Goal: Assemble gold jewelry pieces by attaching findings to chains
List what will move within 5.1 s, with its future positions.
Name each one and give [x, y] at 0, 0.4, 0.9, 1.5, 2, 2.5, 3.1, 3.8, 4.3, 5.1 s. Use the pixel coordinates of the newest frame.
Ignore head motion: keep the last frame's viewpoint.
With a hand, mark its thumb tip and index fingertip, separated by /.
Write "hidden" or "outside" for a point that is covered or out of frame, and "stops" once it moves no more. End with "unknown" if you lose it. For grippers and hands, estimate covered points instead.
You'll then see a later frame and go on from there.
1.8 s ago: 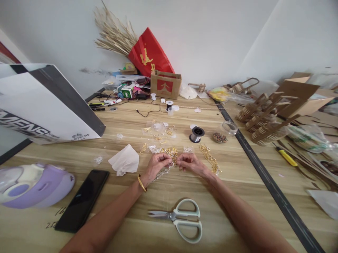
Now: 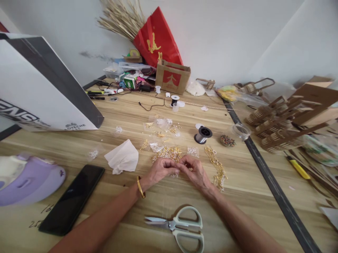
left hand: [181, 172]/[180, 171] [179, 165]/[177, 166] [178, 166]/[176, 166] [178, 166]/[176, 165] [178, 165]/[177, 166] [178, 166]/[175, 165] [179, 167]/[174, 164] [180, 166]/[175, 165] [179, 166]/[176, 165] [177, 163]/[176, 162]

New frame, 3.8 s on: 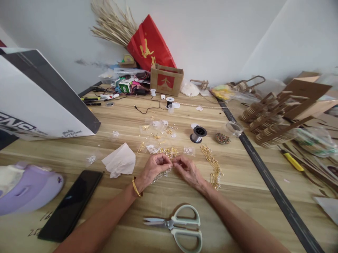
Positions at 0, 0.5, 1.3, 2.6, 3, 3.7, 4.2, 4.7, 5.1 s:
left hand: [175, 166]/[171, 165] [174, 165]/[171, 165] [173, 163]/[171, 162] [173, 160]/[173, 162] [174, 165]/[171, 165] [172, 164]/[171, 165] [172, 163]/[174, 162] [170, 159]/[169, 165] [171, 160]/[171, 166]
right hand: [175, 165]/[173, 165] [172, 166]/[172, 167] [174, 166]/[174, 167] [176, 165]/[176, 167] [175, 165]/[175, 167] [173, 164]/[174, 168] [175, 163]/[176, 168] [175, 164]/[177, 169] [177, 168]/[178, 172]

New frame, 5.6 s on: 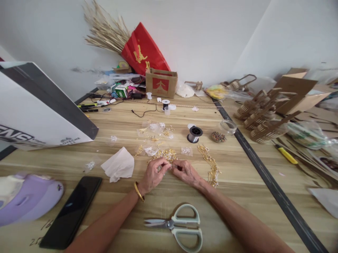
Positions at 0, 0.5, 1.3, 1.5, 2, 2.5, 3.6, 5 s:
scissors with pale green handles: [175, 225] [175, 225] [175, 225] [175, 225] [175, 225] [175, 225] [187, 182] [195, 195]
silver chain with ring clasp: [163, 172] [162, 174] [163, 181] [167, 181] [165, 180] [162, 175] [158, 173] [158, 173]
left hand: [170, 164]/[169, 171] [167, 160]/[169, 165] [172, 183]/[173, 171] [174, 184]/[176, 173] [174, 176]/[172, 176] [172, 169]/[171, 165] [167, 163]/[167, 162] [167, 162]/[166, 161]
right hand: [174, 169]/[178, 174] [173, 167]/[174, 172] [175, 170]/[178, 176] [176, 173]/[177, 177] [177, 170]/[176, 174] [190, 239]/[172, 217] [186, 192]/[181, 180] [201, 206]/[187, 195]

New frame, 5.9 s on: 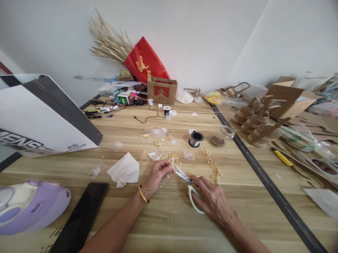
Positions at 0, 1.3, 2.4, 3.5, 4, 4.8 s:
scissors with pale green handles: [192, 184] [191, 183] [191, 209] stops
left hand: [174, 167]/[173, 167] [179, 172]/[178, 173] [176, 170]/[175, 167] [178, 175]/[175, 177] [173, 167]/[172, 173] [171, 163]/[169, 167]
right hand: [193, 191]/[189, 178] [193, 190]/[188, 179] [173, 172]/[173, 173] [182, 169]/[183, 168] [180, 169]/[179, 167] [178, 174]/[178, 174]

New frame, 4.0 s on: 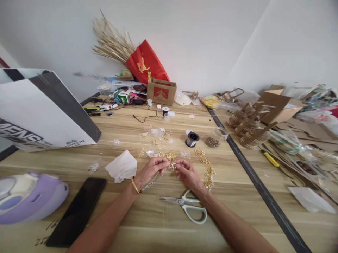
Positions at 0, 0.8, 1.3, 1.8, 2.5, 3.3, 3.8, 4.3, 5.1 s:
right hand: [177, 166]/[176, 164] [174, 170]/[174, 170] [174, 170]/[174, 170] [174, 171]/[172, 170] [172, 172]/[172, 173] [173, 171]/[173, 172] [173, 170]/[173, 170] [171, 173]/[171, 171] [177, 166]/[176, 168]

